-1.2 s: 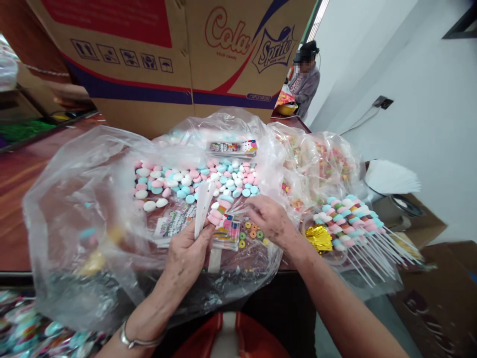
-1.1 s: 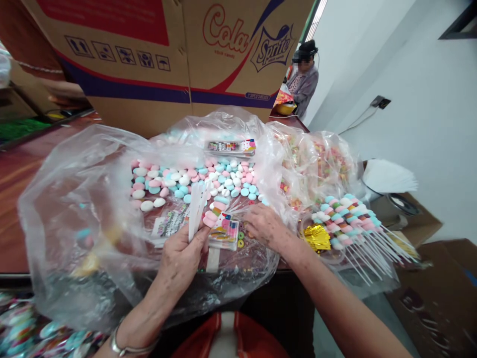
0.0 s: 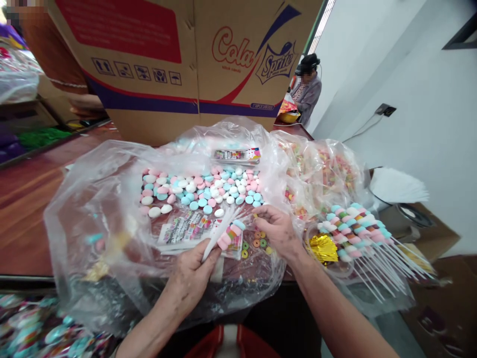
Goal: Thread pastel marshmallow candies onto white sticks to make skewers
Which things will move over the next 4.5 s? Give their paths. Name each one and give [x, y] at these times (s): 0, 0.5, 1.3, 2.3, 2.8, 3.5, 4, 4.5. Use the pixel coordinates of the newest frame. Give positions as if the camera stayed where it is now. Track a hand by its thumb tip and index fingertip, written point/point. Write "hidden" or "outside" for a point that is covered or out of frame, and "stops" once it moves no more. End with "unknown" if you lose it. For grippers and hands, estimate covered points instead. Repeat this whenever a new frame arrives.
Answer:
bunch of white sticks: [218, 233] [224, 230] hidden [173, 230] [185, 230] [202, 231] [207, 230] [208, 230]
pink and blue marshmallow skewer: [230, 236] [234, 235] hidden [199, 228] [206, 230] [217, 233] [221, 232] [222, 227]
gummy ring candy: [256, 216] [246, 218] hidden hidden hidden hidden hidden hidden
blue and white marshmallow: hidden hidden hidden [249, 199] [242, 201] [241, 203] [238, 207] [234, 210]
left hand: [221, 248]/[220, 261] [224, 247]/[228, 251] unknown
right hand: [254, 221]/[251, 219] [250, 223]/[244, 215] [225, 202]/[222, 205] [250, 203]/[245, 198] [243, 203]/[240, 203] [241, 206]/[239, 201] [239, 209]/[239, 203] [236, 212]/[232, 204]

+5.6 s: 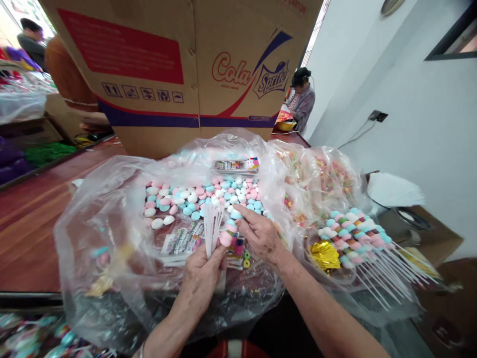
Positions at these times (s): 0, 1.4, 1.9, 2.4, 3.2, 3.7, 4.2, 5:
bunch of white sticks: [212, 229] hidden [204, 230] [214, 227] [167, 249] [158, 240] [170, 236] [183, 233]
pink and blue marshmallow skewer: [230, 230] [357, 214] hidden hidden hidden hidden hidden hidden
white and blue marshmallow skewer: hidden hidden hidden [232, 224] [206, 232] [191, 232] [197, 228] [208, 230]
right hand: [239, 222]/[234, 203] [375, 211]/[373, 207] [226, 281]/[235, 241] unknown

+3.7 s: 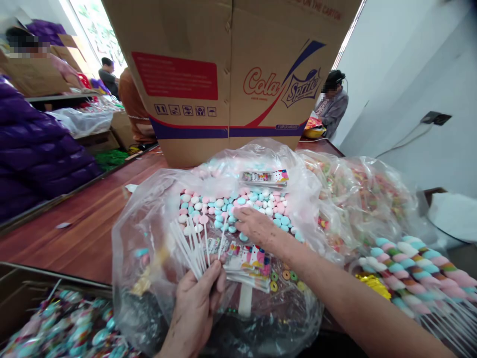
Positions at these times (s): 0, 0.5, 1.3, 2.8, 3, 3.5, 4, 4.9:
bunch of white sticks: [192, 249] [202, 246] [214, 244] [240, 246] [244, 244] [243, 244] [246, 244] [247, 246]
white and blue marshmallow skewer: [221, 244] [227, 240] [237, 244] [260, 244] [264, 243] [262, 243] [261, 244] [263, 249]
left hand: [224, 259]/[224, 268] [231, 256]/[229, 262] [240, 260]/[236, 267] [248, 264]/[243, 281] [249, 263]/[248, 277] [248, 261]/[245, 278] [250, 263]/[249, 268] [257, 267]/[258, 273]
right hand: [238, 229]/[236, 229] [267, 218]/[262, 222] [285, 227]/[278, 224] [280, 227]/[282, 223] [282, 225]/[282, 219] [281, 226]/[277, 218] [275, 231]/[268, 221] [276, 232]/[267, 221]

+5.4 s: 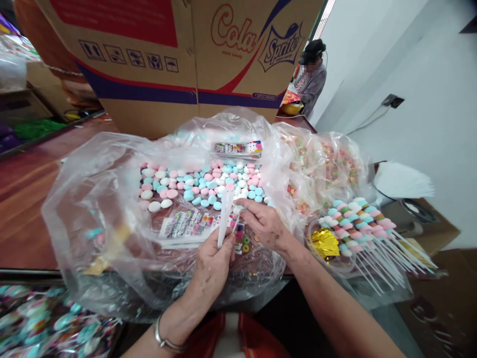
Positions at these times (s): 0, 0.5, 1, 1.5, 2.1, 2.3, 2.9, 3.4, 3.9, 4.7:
bunch of white sticks: [224, 219] [208, 213] [208, 215] [223, 213] [229, 213] [228, 213] [204, 208] [204, 210] [204, 211] [212, 214]
white and blue marshmallow skewer: [234, 221] [224, 218] [224, 220] [233, 219] [236, 218] [236, 218] [222, 210] [222, 213] [221, 215] [224, 217]
blue and white marshmallow: [237, 211] [225, 216] [225, 218] [234, 218] [236, 218] [236, 218] [221, 213] [221, 215] [220, 216] [223, 218]
green gummy ring candy: hidden hidden hidden [261, 199] [256, 197] [254, 198] [227, 204] [226, 205] [226, 207] [228, 210]
left hand: [235, 235]/[235, 239] [222, 228]/[223, 228] [221, 230]/[221, 230] [229, 228]/[231, 232] [232, 228]/[236, 231] [232, 227]/[235, 231] [218, 224]/[218, 228] [216, 226]/[216, 228] [217, 227]/[217, 230] [219, 228]/[220, 230]
right hand: [241, 213]/[229, 206] [259, 235]/[257, 238] [246, 242]/[242, 244] [262, 203]/[260, 200] [257, 200]/[253, 195] [257, 202]/[249, 195] [246, 198]/[239, 193] [260, 202]/[256, 201] [252, 202]/[248, 205] [253, 203]/[249, 199]

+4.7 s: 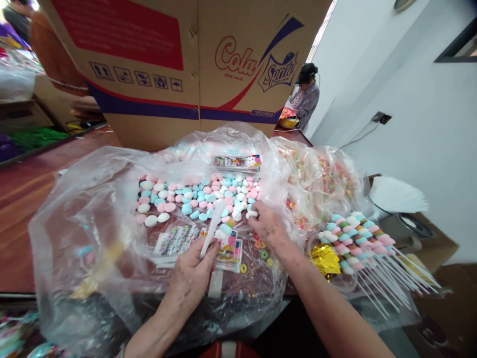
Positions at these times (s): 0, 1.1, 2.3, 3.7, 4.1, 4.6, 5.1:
bunch of white sticks: [212, 229] [217, 228] [199, 224] [219, 235] [222, 235] [220, 236] [200, 231]
white and blue marshmallow skewer: [224, 232] [228, 230] [219, 227] [233, 236] [235, 238] [234, 236] [222, 229]
blue and white marshmallow: [222, 234] [227, 233] [218, 230] [230, 239] [230, 242] [230, 240] [218, 236]
green gummy ring candy: [228, 225] [233, 222] [222, 220] [237, 231] [238, 235] [237, 234] [222, 228]
white marshmallow: [251, 214] [241, 209] [226, 212] [243, 224] [244, 228] [241, 228] [226, 222]
yellow gummy ring candy: hidden hidden hidden [263, 217] [257, 215] [247, 223] [230, 216]
left hand: [219, 244]/[219, 246] [223, 244]/[225, 248] [215, 241]/[213, 246] [224, 249]/[225, 252] [225, 252]/[228, 258] [227, 251]/[227, 261] [216, 246]/[214, 251]
right hand: [252, 217]/[249, 213] [247, 214]/[241, 204] [268, 256]/[261, 255] [265, 218]/[267, 217] [259, 215]/[261, 213] [250, 227]/[245, 222] [251, 211]/[244, 199]

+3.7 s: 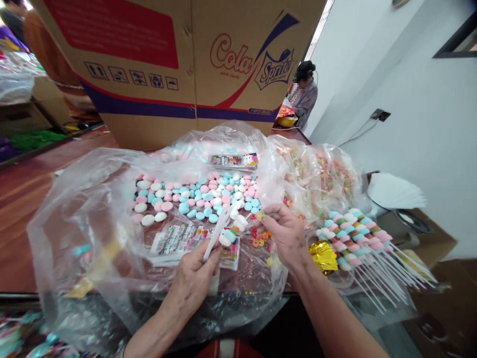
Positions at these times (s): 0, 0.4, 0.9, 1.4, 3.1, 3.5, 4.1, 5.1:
bunch of white sticks: [216, 234] [219, 234] [217, 235] [197, 230] [191, 235] [198, 233] [202, 225] [213, 230]
white and blue marshmallow skewer: [230, 235] [232, 236] [231, 235] [219, 228] [216, 228] [221, 229] [219, 226] [227, 228]
blue and white marshmallow: [227, 238] [227, 241] [227, 239] [215, 235] [211, 235] [216, 236] [214, 233] [221, 236]
green gummy ring candy: [234, 230] [236, 233] [234, 232] [220, 227] [216, 227] [221, 228] [220, 224] [226, 229]
white marshmallow: [240, 223] [241, 226] [238, 226] [223, 222] [220, 220] [224, 222] [225, 218] [232, 224]
yellow gummy ring candy: [259, 216] [254, 213] [243, 221] [227, 215] [223, 213] [228, 213] [231, 211] [238, 218]
left hand: [221, 248]/[223, 251] [222, 251]/[225, 257] [224, 250]/[224, 260] [213, 245]/[211, 250] [210, 245]/[210, 252] [211, 247]/[211, 259] [210, 243]/[210, 251] [216, 245]/[213, 261]
right hand: [262, 217]/[264, 215] [256, 214]/[258, 211] [247, 225]/[242, 220] [248, 210]/[241, 198] [250, 218]/[247, 215] [248, 226]/[241, 222] [250, 219]/[246, 213] [248, 210]/[249, 204]

